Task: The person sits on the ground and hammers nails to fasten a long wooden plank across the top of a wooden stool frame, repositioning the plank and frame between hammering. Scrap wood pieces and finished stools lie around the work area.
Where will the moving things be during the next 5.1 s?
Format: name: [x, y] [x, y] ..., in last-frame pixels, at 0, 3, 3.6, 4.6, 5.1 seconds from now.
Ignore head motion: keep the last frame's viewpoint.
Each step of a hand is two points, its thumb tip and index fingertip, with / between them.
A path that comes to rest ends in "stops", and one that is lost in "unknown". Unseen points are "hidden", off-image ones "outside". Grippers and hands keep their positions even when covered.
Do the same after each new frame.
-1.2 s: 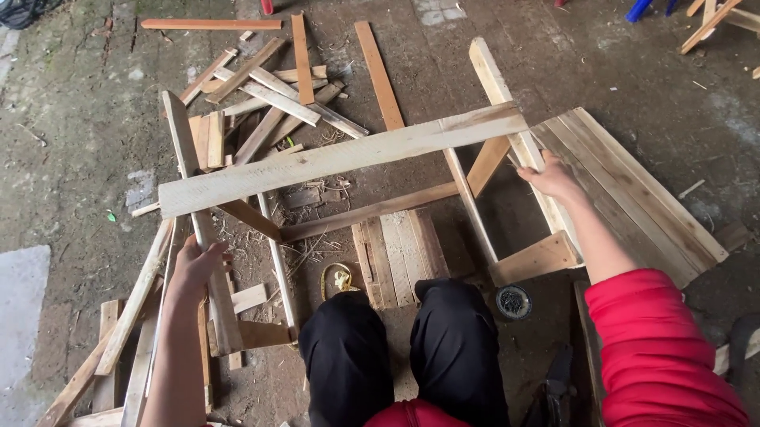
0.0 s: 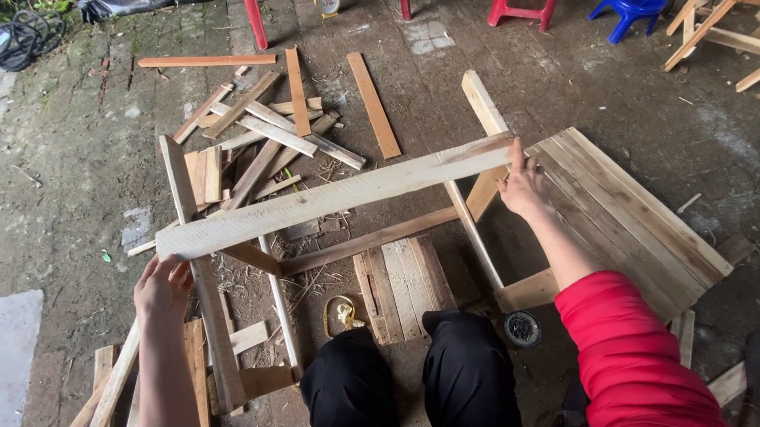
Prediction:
long pale wooden plank: [338, 197] [376, 223] [376, 223] [379, 188] [373, 188]
hand saw with dark frame: [753, 362] outside [700, 225] [585, 182] [582, 179]
left hand: [171, 258]/[168, 248] [391, 335]/[390, 308] [531, 243]/[558, 201] [548, 195]/[548, 181] [548, 194]/[552, 178]
right hand: [500, 178]/[517, 134] outside [680, 246]/[692, 234] [567, 187]/[579, 182] [564, 185]/[568, 171]

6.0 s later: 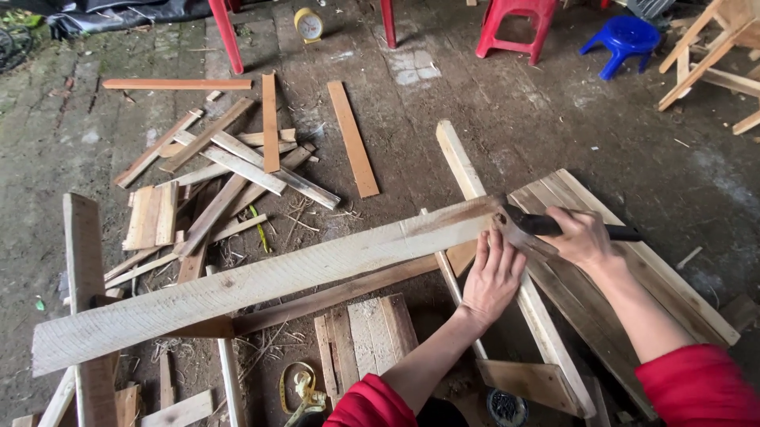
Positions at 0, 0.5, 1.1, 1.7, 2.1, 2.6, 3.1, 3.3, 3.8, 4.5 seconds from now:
hand saw with dark frame: [552, 227] [553, 223] [544, 226] [548, 229] [540, 218] [550, 225] [542, 215] [549, 225] [534, 214] [536, 217]
right hand: [533, 226]/[546, 215] [539, 224]/[546, 210] [532, 229]/[543, 212] [537, 231]/[549, 222] [525, 224]/[539, 213] [532, 228]/[545, 213] [526, 219]/[540, 210] [533, 230]/[543, 210] [520, 223]/[532, 209] [521, 224]/[539, 217]

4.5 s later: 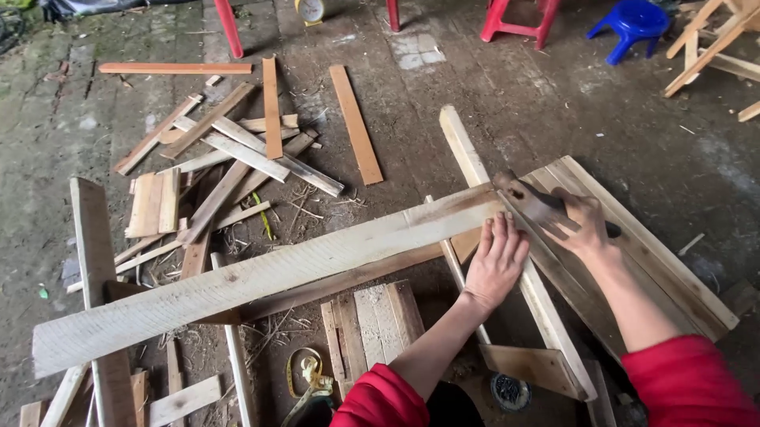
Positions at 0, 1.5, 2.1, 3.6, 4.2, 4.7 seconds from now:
hand saw with dark frame: [546, 206] [545, 215] [547, 197] [547, 186] [554, 202] [545, 190]
right hand: [530, 214]/[549, 207] [531, 217]/[545, 204] [532, 198]/[549, 197] [531, 193]/[548, 189] [564, 206]/[565, 188] [533, 195]/[554, 192]

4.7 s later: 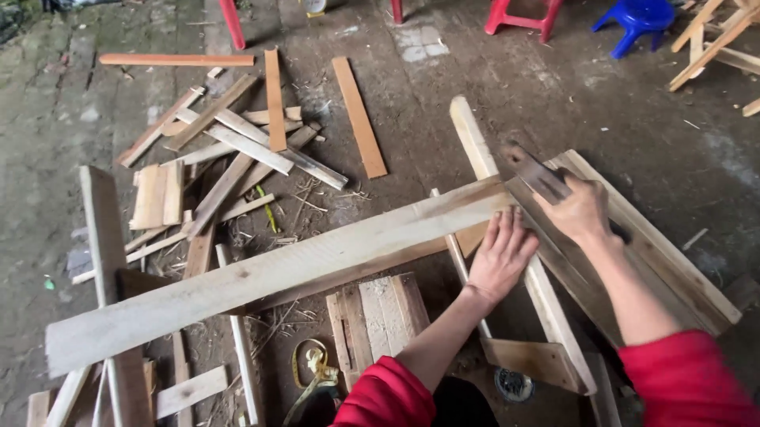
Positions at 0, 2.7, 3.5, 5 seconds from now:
long pale wooden plank: [287, 263] [303, 255] [299, 268] [308, 259]
hand saw with dark frame: [549, 185] outside stops
left hand: [527, 236]/[528, 231] [87, 345]/[93, 334] [92, 340]/[99, 328] [92, 326]/[102, 328]
right hand: [536, 190]/[557, 187] outside [484, 215]/[511, 187] [478, 217]/[503, 189]

